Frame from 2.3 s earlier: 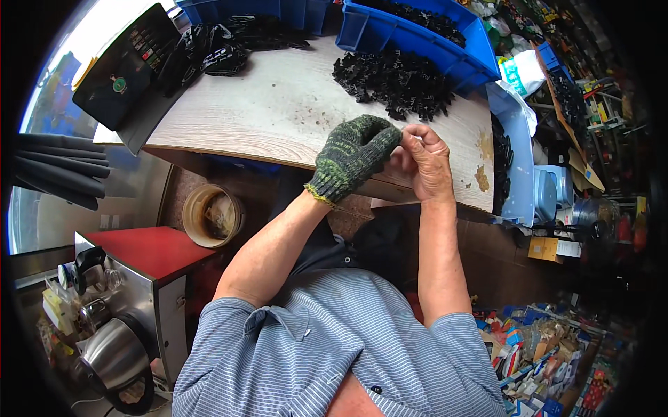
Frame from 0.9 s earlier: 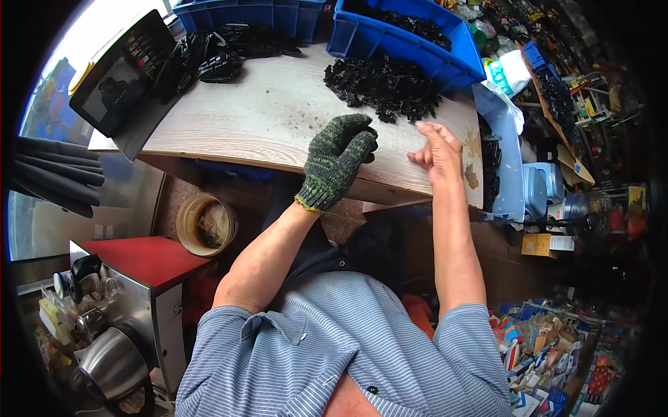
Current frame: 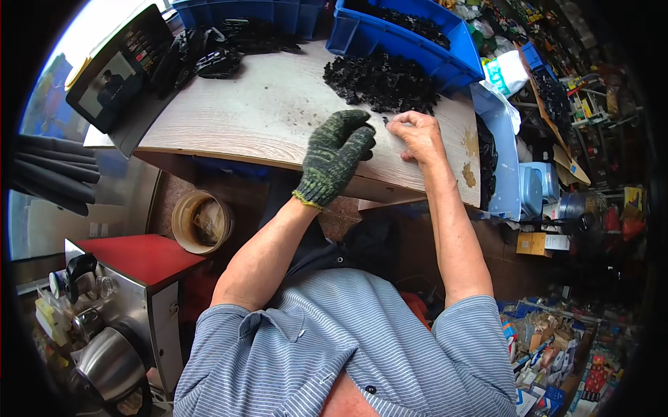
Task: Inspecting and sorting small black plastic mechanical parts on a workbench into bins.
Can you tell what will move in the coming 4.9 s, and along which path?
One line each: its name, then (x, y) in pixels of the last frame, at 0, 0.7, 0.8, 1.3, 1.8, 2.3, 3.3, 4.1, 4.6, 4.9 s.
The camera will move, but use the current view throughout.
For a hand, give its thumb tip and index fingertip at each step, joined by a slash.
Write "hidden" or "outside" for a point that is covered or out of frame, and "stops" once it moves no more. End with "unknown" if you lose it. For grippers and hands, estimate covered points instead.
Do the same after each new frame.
small black plastic clip: (385, 120) (382, 121) (378, 121) (380, 132) (378, 131) (382, 131) (387, 137) hidden hidden hidden
black oblong plastic housing: hidden hidden hidden hidden (240, 66) (303, 106) (379, 137) (375, 136) (381, 140) (468, 125)
left hand: (368, 131)/(367, 119) (383, 123)/(385, 128) (380, 124)/(383, 131) (237, 65)/(232, 54) (243, 78)/(247, 70) (304, 124)/(300, 115) (382, 148)/(379, 135) (375, 130)/(372, 132) (371, 135)/(370, 129) (370, 134)/(369, 124)
right hand: (390, 125)/(392, 126) (392, 123)/(392, 124) (391, 122)/(391, 121) (398, 128)/(399, 132) (396, 129)/(397, 131) (403, 127)/(403, 130) (395, 133)/(394, 131) (385, 128)/(388, 137) (395, 134)/(396, 152) (478, 125)/(465, 131)

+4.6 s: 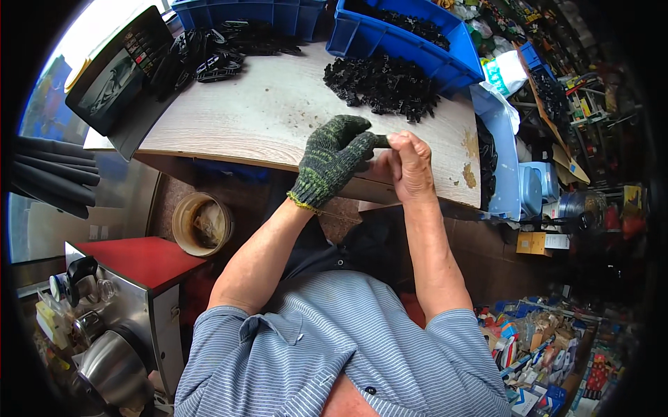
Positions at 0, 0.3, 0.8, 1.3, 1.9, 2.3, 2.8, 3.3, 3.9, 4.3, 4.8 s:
black oblong plastic housing: (380, 141) (466, 124) hidden hidden hidden hidden hidden hidden hidden hidden hidden
small black plastic clip: hidden (378, 110) (375, 107) (383, 119) (370, 119) (374, 129) (375, 129) (380, 128) (389, 134) hidden hidden
black oblong plastic housing: hidden hidden hidden hidden hidden hidden hidden (289, 98) (377, 136) stops
left hand: (370, 136)/(369, 130) (369, 134)/(368, 124) (366, 135)/(366, 124) (374, 126)/(374, 104) (369, 118)/(373, 111) (251, 66)/(241, 54) (217, 61)/(209, 58) (286, 102)/(284, 90) (369, 144)/(367, 133) (380, 145)/(375, 135) (369, 130)/(366, 131)
right hand: (394, 134)/(395, 152) (477, 124)/(464, 130) (376, 105)/(382, 112) (392, 117)/(391, 125) (380, 123)/(381, 122) (391, 126)/(392, 132) (391, 127)/(392, 132) (394, 128)/(393, 132) (398, 132)/(395, 132) (389, 133)/(390, 131) (381, 130)/(386, 144)

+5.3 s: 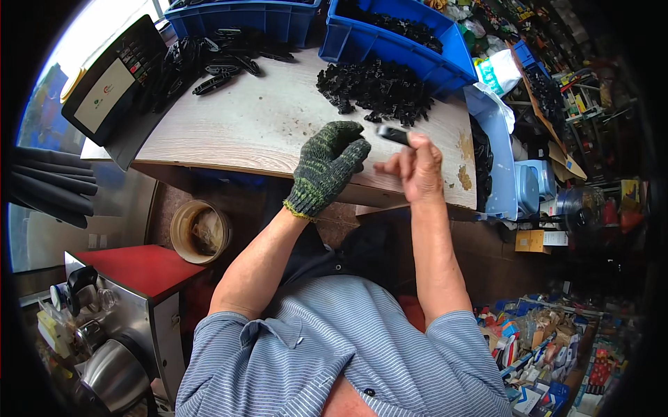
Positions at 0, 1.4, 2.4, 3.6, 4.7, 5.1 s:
small black plastic clip: hidden (387, 124) (388, 125) (392, 127) (385, 138) hidden
black oblong plastic housing: (212, 84) (212, 84) (212, 84) (237, 84) (376, 139) (381, 138)
left hand: (367, 144)/(364, 136) (373, 130)/(376, 113) (366, 120)/(363, 105) (243, 91)/(245, 82) (373, 148)/(371, 136) (379, 134)/(375, 134)
right hand: (419, 133)/(415, 151) (396, 123)/(395, 130) (398, 127)/(397, 127) (401, 128)/(401, 130) (391, 138)/(391, 135) (386, 137)/(387, 133)

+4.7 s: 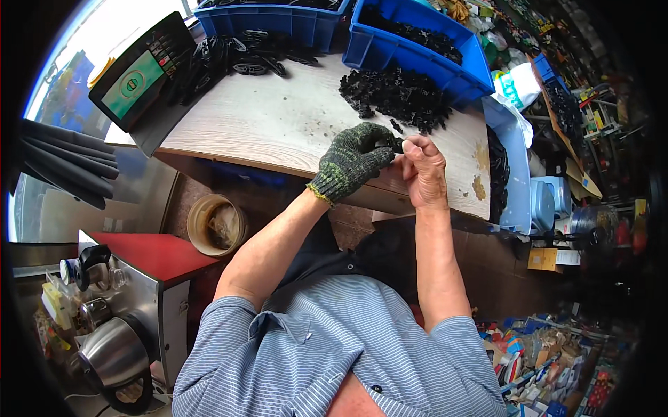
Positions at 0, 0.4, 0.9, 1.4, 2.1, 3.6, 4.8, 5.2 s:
small black plastic clip: (397, 126) (397, 126) (397, 126) (397, 126) (397, 126) (389, 143) (394, 143) (402, 143)
black oblong plastic housing: (250, 69) (250, 69) (250, 69) (250, 69) (250, 69) (250, 69) (304, 105) (388, 144)
left hand: (390, 152)/(389, 142) (396, 140)/(393, 139) (384, 135)/(381, 140) (382, 141)/(379, 138) (384, 146)/(384, 135) (316, 99)/(313, 81) (296, 111)/(295, 95) (384, 156)/(385, 141)
right hand: (407, 144)/(407, 141) (403, 143)/(404, 139) (399, 135)/(396, 141) (400, 141)/(402, 159) (406, 129)/(413, 135) (399, 141)/(399, 142) (407, 141)/(405, 146) (409, 141)/(406, 140)

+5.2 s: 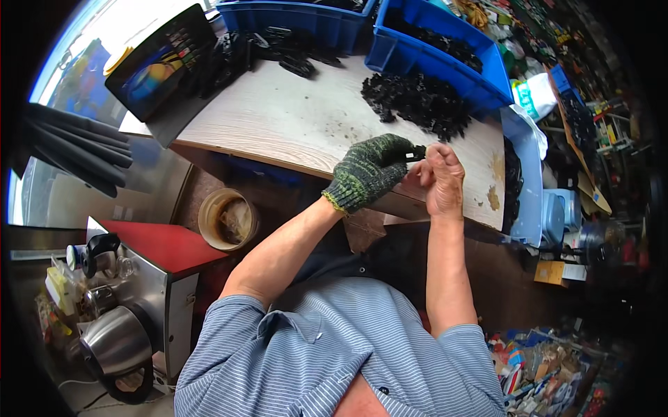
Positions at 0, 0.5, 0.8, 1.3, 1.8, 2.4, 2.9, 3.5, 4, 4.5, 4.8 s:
black oblong plastic housing: (410, 153) (414, 158) (416, 158) (407, 159) (454, 158) hidden hidden hidden hidden hidden hidden
black oblong plastic housing: (295, 68) (295, 68) (295, 68) (295, 68) (295, 68) (295, 68) (295, 68) (295, 68) (295, 68) (293, 78) (290, 81)
left hand: (405, 165)/(407, 149) (410, 167)/(411, 153) (412, 160)/(408, 153) (405, 152)/(401, 152) (370, 109)/(374, 97) (368, 122)/(376, 112) (366, 124)/(376, 117) (375, 151)/(385, 141) (328, 90)/(324, 73) (296, 88)/(289, 84) (289, 85)/(282, 82)
right hand: (431, 151)/(427, 150) (425, 158)/(425, 154) (421, 155)/(420, 152) (413, 153)/(419, 172) (471, 155)/(465, 175) (471, 154)/(467, 161) (430, 146)/(430, 150) (400, 141)/(397, 143) (404, 143)/(404, 147) stops

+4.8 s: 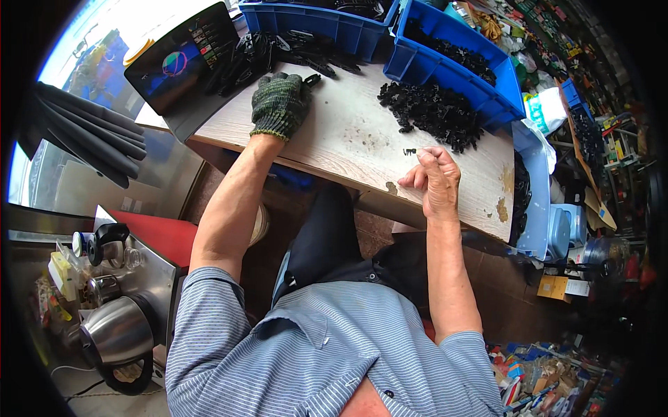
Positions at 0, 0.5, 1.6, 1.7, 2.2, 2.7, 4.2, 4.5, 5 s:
small black plastic clip: (409, 151) (423, 157) hidden hidden hidden hidden hidden hidden hidden
black oblong plastic housing: (309, 82) (411, 157) (408, 161) (408, 161) (516, 157) hidden hidden hidden hidden
small black plastic clip: hidden hidden hidden hidden hidden hidden (406, 124) (420, 134) (418, 133)
left hand: (307, 87)/(300, 84) (404, 166)/(405, 151) (404, 154)/(401, 155) (406, 155)/(403, 155) (404, 131)/(406, 126) (403, 138)/(410, 130) (392, 118)/(394, 104) (399, 125)/(403, 109) (413, 132)/(414, 126)
right hand: (422, 152)/(420, 153) (431, 155)/(427, 153) (414, 154)/(420, 174) (416, 154)/(421, 174) (520, 164)/(507, 174) (443, 141)/(443, 145) (407, 131)/(411, 137) (423, 135)/(422, 142) (429, 136)/(419, 141)

